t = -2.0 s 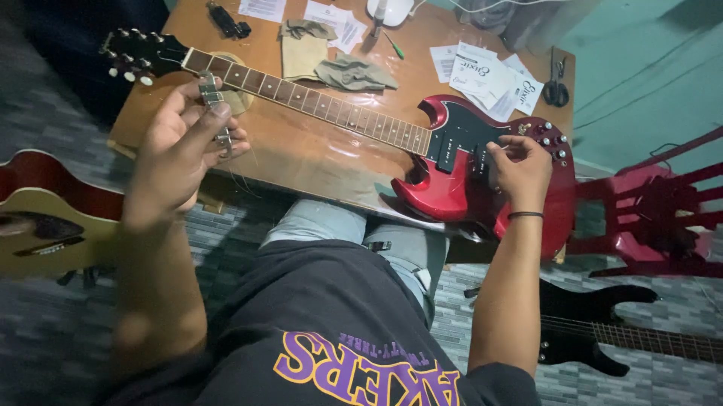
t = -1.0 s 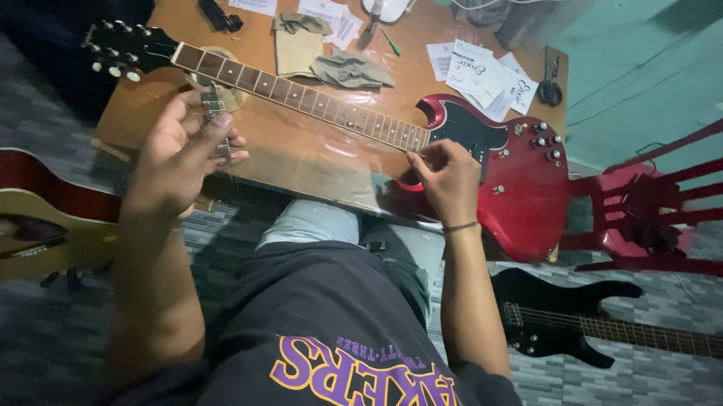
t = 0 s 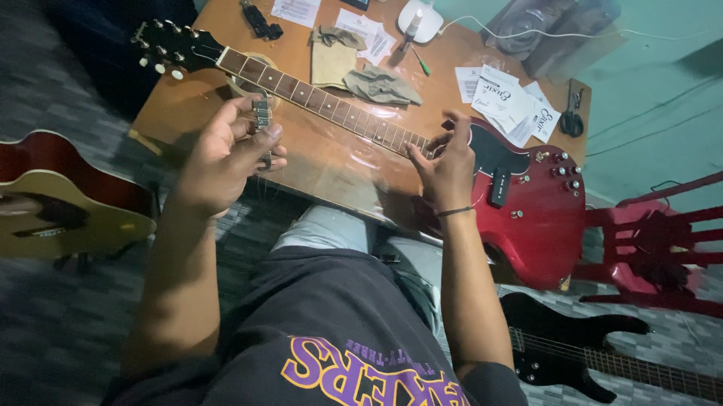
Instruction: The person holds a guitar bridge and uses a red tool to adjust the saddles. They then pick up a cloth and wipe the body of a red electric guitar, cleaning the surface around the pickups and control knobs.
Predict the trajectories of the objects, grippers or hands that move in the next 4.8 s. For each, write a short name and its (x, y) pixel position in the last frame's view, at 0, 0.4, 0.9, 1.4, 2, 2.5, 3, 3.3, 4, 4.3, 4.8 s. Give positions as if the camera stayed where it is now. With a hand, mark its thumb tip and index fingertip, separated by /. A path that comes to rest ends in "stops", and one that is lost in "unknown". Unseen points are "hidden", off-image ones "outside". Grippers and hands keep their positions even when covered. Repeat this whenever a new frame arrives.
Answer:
chrome guitar bridge: (263, 130) (276, 125) (306, 134) (303, 133) (304, 130) (314, 137) (310, 134) (316, 135) (312, 132) (307, 130) (295, 123)
left hand: (276, 129)/(265, 101) (291, 134)/(275, 96) (323, 157)/(303, 103) (320, 156)/(302, 104) (322, 154)/(309, 107) (342, 171)/(320, 115) (344, 180)/(312, 103) (345, 196)/(314, 100) (343, 193)/(309, 98) (341, 184)/(307, 95) (339, 172)/(293, 89)
right hand: (409, 147)/(446, 115) (406, 122)/(401, 130) (411, 163)/(386, 139) (398, 184)/(404, 132) (417, 187)/(420, 180) (377, 198)/(374, 186) (360, 193)/(354, 179) (366, 176)/(361, 171) (362, 174)/(366, 157) (362, 173)/(370, 167) (347, 185)/(347, 179)

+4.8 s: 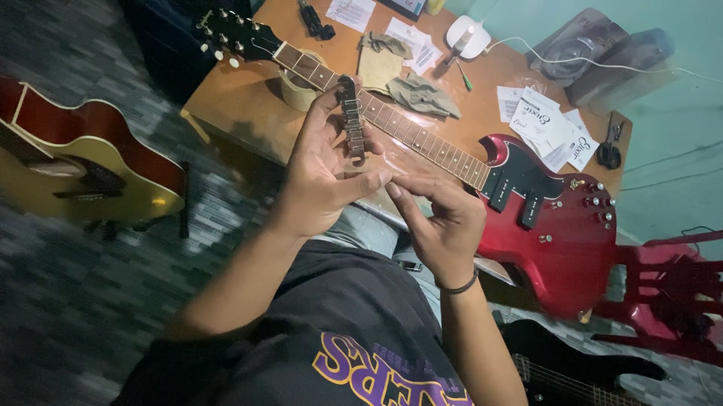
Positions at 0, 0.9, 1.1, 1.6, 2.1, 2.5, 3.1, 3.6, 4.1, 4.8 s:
chrome guitar bridge: (352, 122) (361, 129) (363, 132) (373, 138) (377, 133) (384, 144) (388, 148) (386, 141) (409, 169) (410, 187)
left hand: (388, 174)/(355, 90) (393, 189)/(365, 97) (395, 188)/(371, 101) (410, 197)/(380, 112) (398, 182)/(374, 100) (405, 195)/(390, 117) (403, 215)/(393, 117) (398, 188)/(394, 117) (398, 185)/(408, 136) (403, 210)/(413, 156)
right hand: (392, 188)/(393, 182) (398, 206)/(402, 196) (408, 200)/(414, 193) (449, 170)/(452, 171) (423, 176)/(431, 178) (407, 210)/(426, 217) (413, 233)/(418, 216) (419, 216)/(427, 222) (427, 227)/(439, 237) (427, 242)/(436, 247)

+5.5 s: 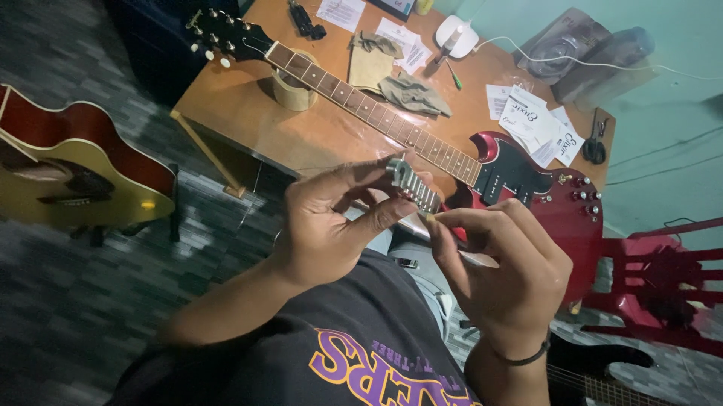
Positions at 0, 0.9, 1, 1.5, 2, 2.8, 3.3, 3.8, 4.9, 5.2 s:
chrome guitar bridge: (415, 187) (419, 181) (421, 182) (421, 184) (421, 190) (432, 210) (429, 209) (433, 213) (431, 207) (437, 211)
left hand: (409, 211)/(407, 162) (412, 208)/(409, 154) (415, 207)/(412, 158) (411, 204)/(418, 153) (416, 215)/(418, 157) (426, 231)/(436, 170) (420, 232)/(429, 169) (427, 244)/(427, 183) (422, 231)/(423, 171) (421, 221)/(432, 172)
right hand: (432, 218)/(445, 223) (466, 216)/(473, 228) (465, 215)/(473, 230) (451, 226)/(463, 227) (434, 246)/(454, 240) (445, 258)/(454, 249) (444, 260)/(453, 252) (450, 253)/(464, 246) (476, 234)/(476, 243) (451, 225)/(462, 235)

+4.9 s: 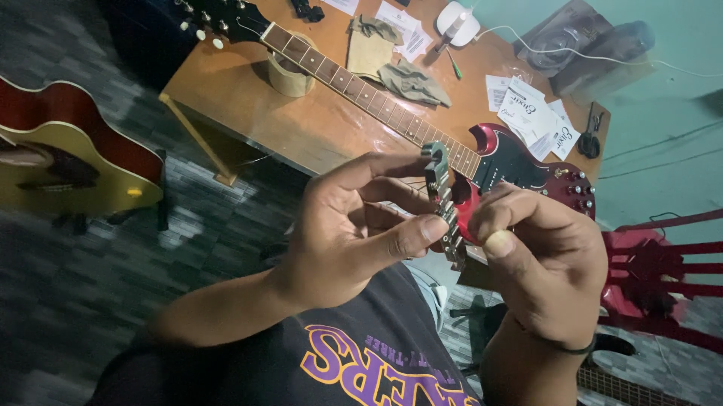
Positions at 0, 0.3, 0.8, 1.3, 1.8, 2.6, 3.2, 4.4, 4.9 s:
chrome guitar bridge: (445, 205) (449, 209) (447, 217) (441, 217) (442, 217) (445, 221) (439, 214) (443, 222) (440, 214)
left hand: (436, 231)/(436, 167) (434, 219)/(442, 168) (428, 216)/(449, 171) (429, 216)/(455, 170) (426, 218)/(446, 161) (426, 218)/(447, 161) (432, 227)/(429, 152) (428, 221)/(440, 159) (427, 219)/(427, 147)
right hand: (489, 234)/(488, 242) (463, 224)/(473, 233) (462, 231)/(467, 239) (464, 245)/(465, 244) (475, 236)/(475, 237) (462, 247)/(460, 239) (461, 251)/(461, 247) (454, 249)/(457, 242) (457, 249)/(459, 250)

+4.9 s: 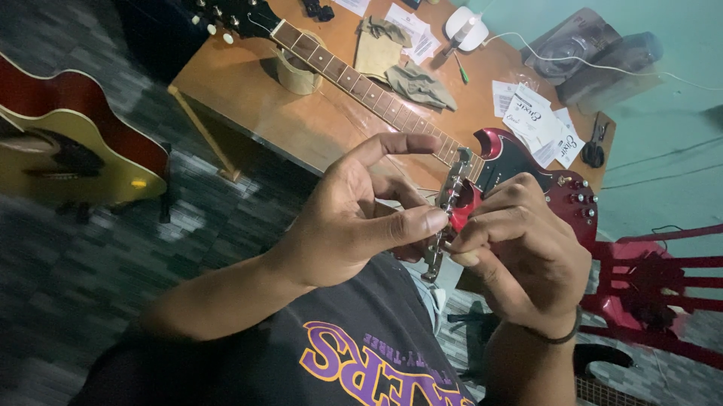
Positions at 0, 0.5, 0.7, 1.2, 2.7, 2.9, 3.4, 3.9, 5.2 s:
chrome guitar bridge: (446, 214) (444, 211) (444, 211) (456, 208) (416, 253) (418, 252) (412, 208) (414, 202) (422, 185)
left hand: (433, 218)/(436, 147) (436, 220)/(432, 145) (435, 218)/(432, 148) (441, 234)/(452, 160) (410, 272)/(395, 224) (417, 270)/(403, 221) (412, 235)/(394, 175) (411, 222)/(396, 180) (418, 191)/(403, 159)
right hand: (462, 249)/(464, 251) (449, 253)/(462, 247) (450, 257)/(459, 248) (461, 251)/(473, 240) (451, 278)/(466, 284) (458, 276)/(477, 279) (445, 233)/(461, 260) (444, 218)/(450, 234) (426, 214)/(441, 212)

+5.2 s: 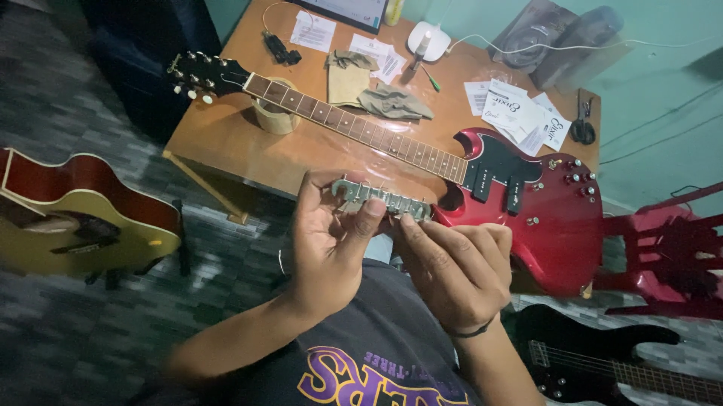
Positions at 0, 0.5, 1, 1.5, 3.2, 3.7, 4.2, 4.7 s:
chrome guitar bridge: (381, 201) (387, 209) (383, 218) (385, 224) (308, 180) (279, 161) (288, 162) (278, 164)
left hand: (377, 207)/(361, 180) (383, 216)/(366, 191) (403, 234)/(382, 191) (402, 243)/(387, 195) (323, 193)/(306, 139) (299, 176)/(282, 119) (297, 164)/(296, 107) (278, 165)/(290, 100)
right hand: (393, 226)/(403, 222) (408, 228)/(467, 210) (400, 242)/(431, 203) (397, 270)/(411, 217) unknown

